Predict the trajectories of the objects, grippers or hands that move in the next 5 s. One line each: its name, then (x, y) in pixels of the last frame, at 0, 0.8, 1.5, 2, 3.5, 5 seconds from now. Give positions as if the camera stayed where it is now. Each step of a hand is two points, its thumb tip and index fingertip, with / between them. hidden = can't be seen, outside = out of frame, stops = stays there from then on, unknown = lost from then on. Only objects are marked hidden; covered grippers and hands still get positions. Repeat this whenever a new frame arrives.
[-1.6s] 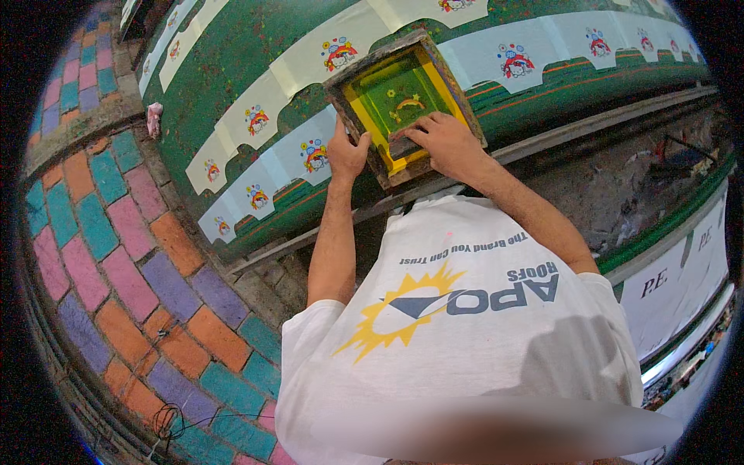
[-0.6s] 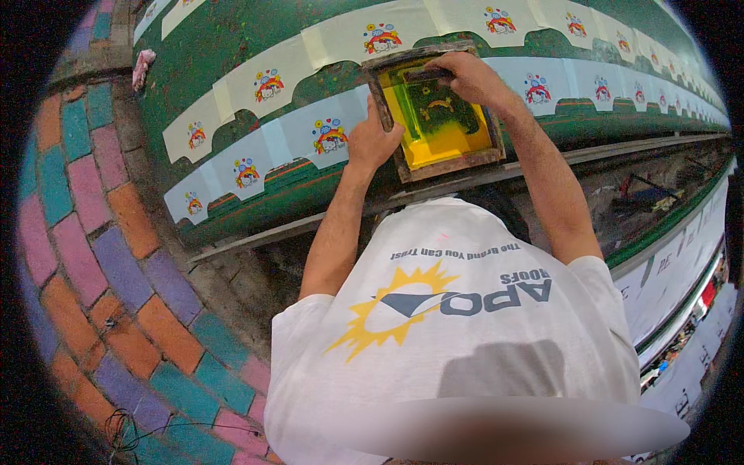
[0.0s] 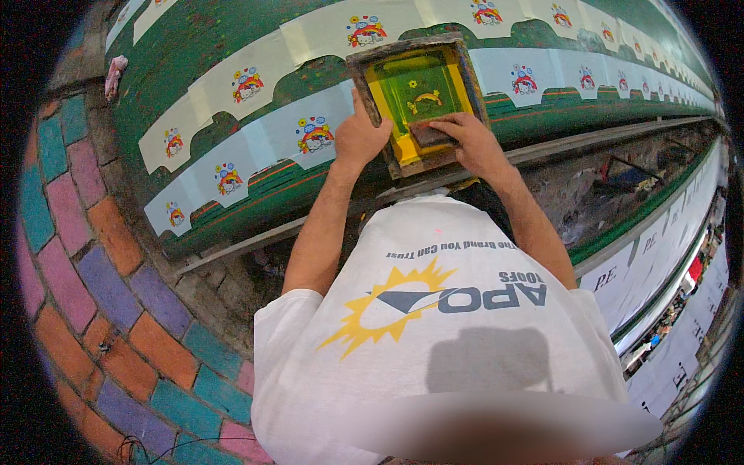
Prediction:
wooden screen printing frame with yellow ink: (418, 102) (501, 85) (501, 85) (503, 86) (503, 88) (509, 85)
small wooden squeegee: (432, 131) (518, 113) (524, 108) (516, 74) (530, 94) (526, 113)
left hand: (387, 120)/(347, 90) (473, 99)/(437, 58) (474, 97)/(443, 61) (480, 97)/(449, 59) (476, 87)/(443, 64) (484, 92)/(446, 59)
right hand: (457, 143)/(433, 122) (536, 132)/(523, 110) (539, 123)/(528, 102) (532, 88)/(520, 66) (546, 105)/(533, 85) (546, 130)/(530, 109)

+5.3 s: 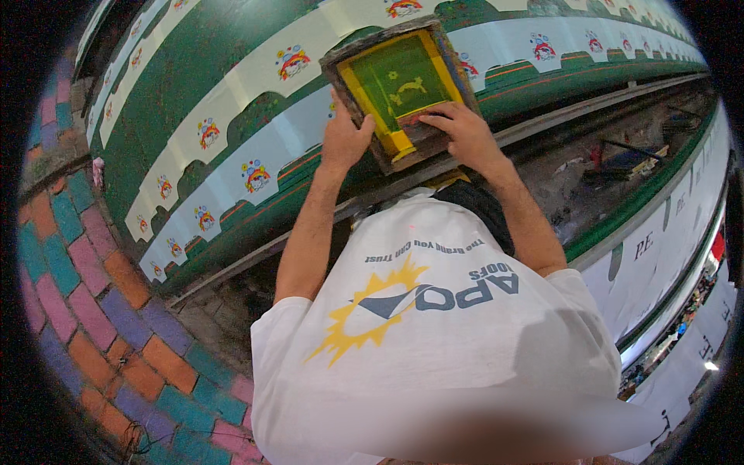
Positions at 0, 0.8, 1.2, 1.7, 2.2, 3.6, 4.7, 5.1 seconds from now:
wooden screen printing frame with yellow ink: (399, 92) (446, 77) (447, 77) (452, 76) (454, 76) (523, 54) stops
small wooden squeegee: (420, 124) (452, 96) (467, 105) (446, 59) (457, 69) (544, 80) (525, 39) (546, 80)
left hand: (370, 118)/(325, 92) (415, 93)/(377, 66) (417, 93)/(375, 68) (424, 93)/(379, 68) (426, 91)/(381, 68) (503, 63)/(466, 33) stops
right hand: (453, 137)/(424, 117) (475, 113)/(457, 90) (494, 116)/(469, 96) (471, 60)/(446, 46) (474, 69)/(452, 56) (561, 91)/(546, 72) (538, 41)/(523, 29) (564, 88)/(547, 71)

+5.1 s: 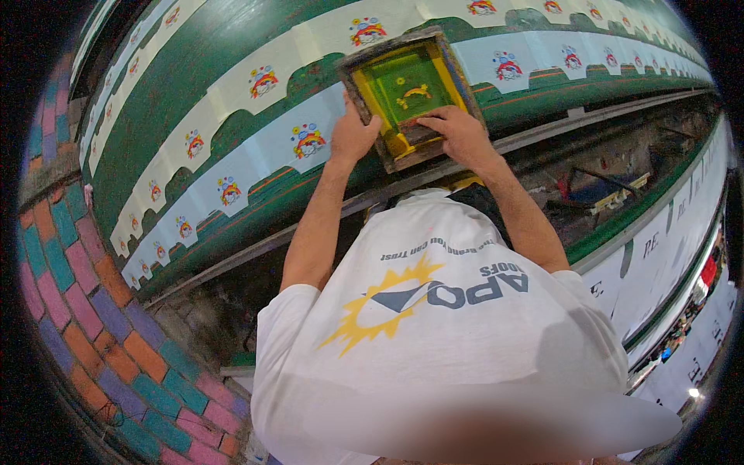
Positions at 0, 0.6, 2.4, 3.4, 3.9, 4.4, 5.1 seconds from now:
wooden screen printing frame with yellow ink: (410, 98) (499, 71) (498, 76) (549, 63) (554, 64) stops
small wooden squeegee: (420, 130) (511, 100) (509, 102) (569, 86) (571, 87) (550, 36) (574, 84)
left hand: (377, 116)/(338, 91) (464, 88)/(428, 60) (469, 88)/(429, 59) (534, 70)/(509, 44) (538, 70)/(513, 42) (543, 72)/(508, 41) (540, 71)/(506, 41)
right hand: (446, 135)/(420, 119) (528, 109)/(511, 91) (529, 109)/(510, 94) (581, 97)/(572, 81) (582, 100)/(574, 82) (562, 41)/(551, 28) (586, 95)/(576, 78)

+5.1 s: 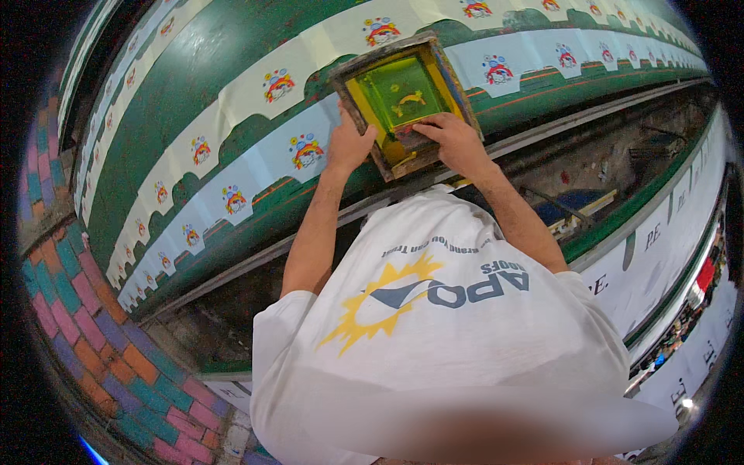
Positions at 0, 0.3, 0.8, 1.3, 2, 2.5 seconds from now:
wooden screen printing frame with yellow ink: (406, 103) (452, 85) (478, 76) (475, 77) (485, 79) (486, 78)
small wooden squeegee: (415, 134) (465, 115) (497, 104) (497, 104) (468, 43) (499, 101)
left hand: (373, 127)/(333, 102) (421, 109)/(379, 79) (454, 92)/(425, 67) (451, 92)/(425, 71) (462, 92)/(425, 68) (458, 91)/(418, 64)
right hand: (440, 142)/(416, 125) (490, 127)/(469, 108) (515, 115)/(501, 96) (514, 119)/(502, 98) (484, 47)/(470, 35) (521, 110)/(500, 94)

